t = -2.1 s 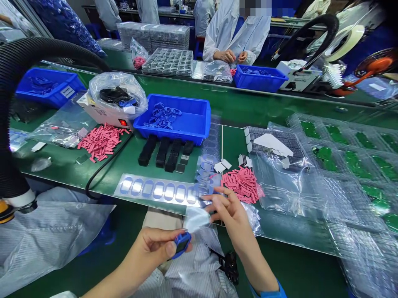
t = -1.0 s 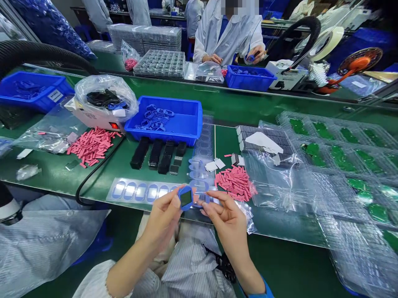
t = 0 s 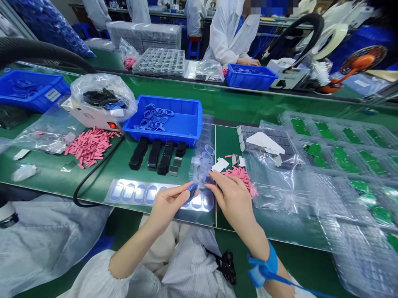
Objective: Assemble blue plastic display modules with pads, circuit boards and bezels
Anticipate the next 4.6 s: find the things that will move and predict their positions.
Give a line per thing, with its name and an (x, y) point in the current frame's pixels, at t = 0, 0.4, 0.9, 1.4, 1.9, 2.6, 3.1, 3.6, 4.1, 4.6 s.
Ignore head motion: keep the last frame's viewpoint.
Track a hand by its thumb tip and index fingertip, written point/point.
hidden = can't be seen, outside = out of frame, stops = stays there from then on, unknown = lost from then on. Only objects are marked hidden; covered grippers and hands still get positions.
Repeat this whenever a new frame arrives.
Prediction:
blue plastic display module: (193, 191) (192, 183) (45, 291) outside outside (90, 244) (173, 226) (184, 220) (182, 222) (180, 230)
thin blue oval bezel: (205, 178) (240, 175) (82, 234) (34, 244) (34, 237) (127, 245) (211, 226) (237, 235) (187, 225) (185, 230)
left hand: (192, 188)/(195, 182) (192, 186)/(193, 177) (51, 285)/(46, 274) outside outside/(7, 259) (89, 242)/(90, 229) (165, 219)/(174, 212) (174, 213)/(182, 204) (173, 222)/(184, 206) (176, 238)/(180, 220)
right hand: (207, 185)/(206, 175) (243, 176)/(230, 166) (84, 231)/(74, 233) (32, 243)/(22, 249) (32, 232)/(23, 237) (131, 242)/(114, 245) (221, 223)/(201, 218) (247, 240)/(224, 215) (197, 238)/(196, 216) (193, 243)/(193, 222)

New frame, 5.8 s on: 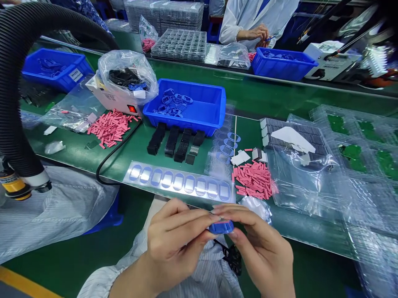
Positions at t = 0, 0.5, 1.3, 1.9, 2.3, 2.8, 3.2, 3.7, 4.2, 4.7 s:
blue plastic display module: (221, 227) (219, 237) (226, 234) (223, 240) (222, 230) (224, 217) (228, 231) (219, 238) (219, 228) (224, 236)
left hand: (207, 229)/(227, 219) (229, 239)/(225, 234) (208, 226)/(225, 232) (224, 253)/(220, 231) (216, 232)/(215, 229) (217, 222)/(222, 218) (223, 237)/(226, 229) (216, 244)/(217, 225) (221, 256)/(213, 208) (209, 209)/(227, 210)
right hand: (227, 227)/(221, 221) (227, 234)/(220, 231) (215, 239)/(230, 220) (232, 241)/(230, 239) (232, 236)/(229, 232) (217, 222)/(229, 205) (229, 229)/(232, 227) (228, 242)/(229, 230) (224, 229)/(226, 215) (231, 221)/(222, 216)

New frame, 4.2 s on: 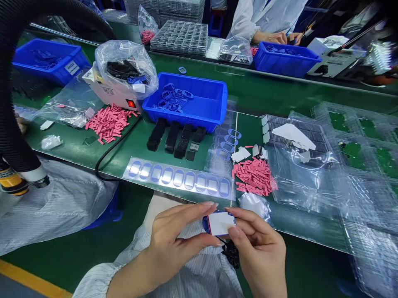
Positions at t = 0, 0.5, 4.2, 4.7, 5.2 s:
blue plastic display module: (220, 223) (224, 231) (228, 246) (226, 243) (225, 243)
left hand: (221, 250)/(214, 204) (209, 204)/(227, 206) (219, 238)/(229, 229) (220, 235)/(227, 226) (218, 234)/(227, 225)
right hand: (224, 225)/(226, 211) (231, 217)/(222, 211) unknown

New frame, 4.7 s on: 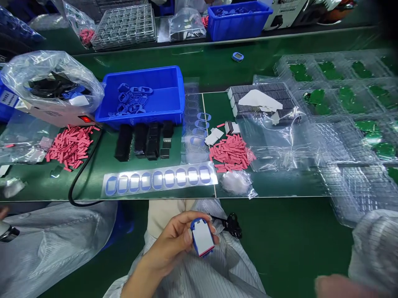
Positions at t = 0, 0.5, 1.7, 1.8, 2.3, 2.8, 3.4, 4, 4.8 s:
blue plastic display module: (202, 237) (202, 237) hidden hidden hidden hidden (191, 219) (189, 215) (193, 213)
green circuit board: hidden hidden (329, 91) (329, 91) (314, 96) (299, 100) (195, 202) (205, 200) (183, 216)

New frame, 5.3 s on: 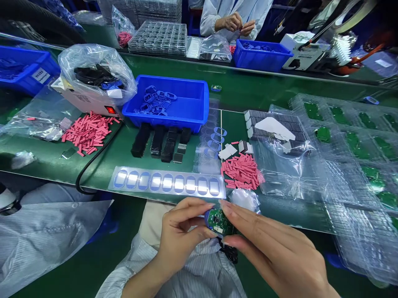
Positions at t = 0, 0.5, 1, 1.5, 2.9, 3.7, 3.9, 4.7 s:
blue plastic display module: (217, 222) (222, 217) (224, 222) (221, 228) (223, 224) (226, 219) (229, 217) hidden
green circuit board: (220, 221) (221, 220) (225, 226) (223, 233) (224, 230) (227, 225) (230, 223) hidden
left hand: (219, 232)/(212, 207) (219, 230)/(215, 205) (216, 224)/(220, 212) (214, 231)/(226, 214) (217, 235)/(228, 218) (215, 223)/(223, 211) (218, 225)/(223, 211) (234, 246)/(231, 213)
right hand: (232, 235)/(222, 211) (237, 231)/(225, 212) (233, 223)/(227, 216) (231, 227)/(227, 217) (231, 232)/(222, 217) (231, 229)/(224, 216) (231, 226)/(226, 218) (235, 242)/(236, 213)

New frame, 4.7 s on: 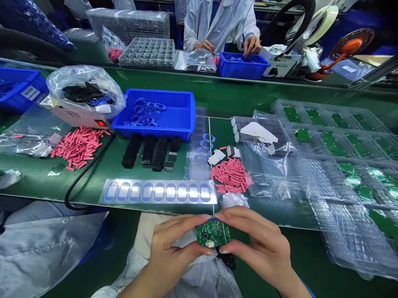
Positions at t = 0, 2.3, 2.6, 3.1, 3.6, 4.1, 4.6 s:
blue plastic display module: (213, 233) hidden (216, 82) (216, 82) (216, 82) (216, 82) hidden
green circuit board: (213, 233) hidden (216, 81) (216, 81) (216, 81) (216, 81) hidden
small dark LCD glass panel: hidden hidden (174, 169) (174, 169) (173, 170) (183, 174) (200, 259)
left hand: (218, 252)/(214, 219) (187, 194)/(195, 195) (188, 197)/(195, 202) (189, 199)/(196, 204) (190, 200)/(196, 204) (193, 208)/(197, 206) (195, 289)/(222, 270)
right hand: (221, 248)/(218, 219) (212, 97)/(213, 92) (166, 175)/(166, 165) (169, 173)/(172, 166) (167, 174)/(170, 167) (177, 180)/(183, 179) (194, 262)/(193, 258)

